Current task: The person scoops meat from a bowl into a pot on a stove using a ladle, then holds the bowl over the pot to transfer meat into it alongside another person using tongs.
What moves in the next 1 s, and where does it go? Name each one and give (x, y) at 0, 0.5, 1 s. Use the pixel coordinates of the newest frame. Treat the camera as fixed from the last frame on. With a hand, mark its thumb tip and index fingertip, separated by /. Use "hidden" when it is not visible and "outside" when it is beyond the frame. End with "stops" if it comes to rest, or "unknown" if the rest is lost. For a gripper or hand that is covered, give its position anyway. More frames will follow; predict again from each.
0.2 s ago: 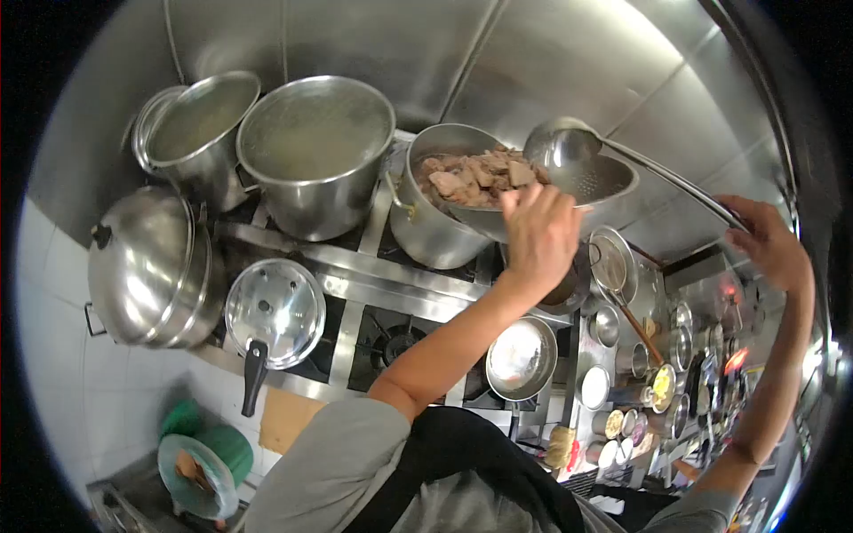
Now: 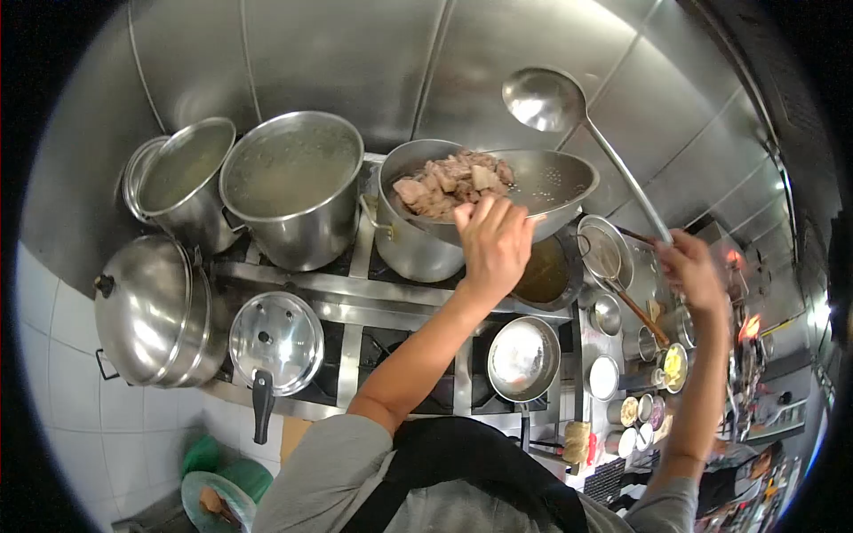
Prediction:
long steel ladle with wooden handle: (610, 155) (604, 184) (599, 219)
left hand: (535, 218)/(524, 217) (517, 246)/(509, 241) (423, 240)/(401, 235)
right hand: (661, 246)/(658, 248) (579, 207)/(573, 219) (570, 237)/(570, 238)

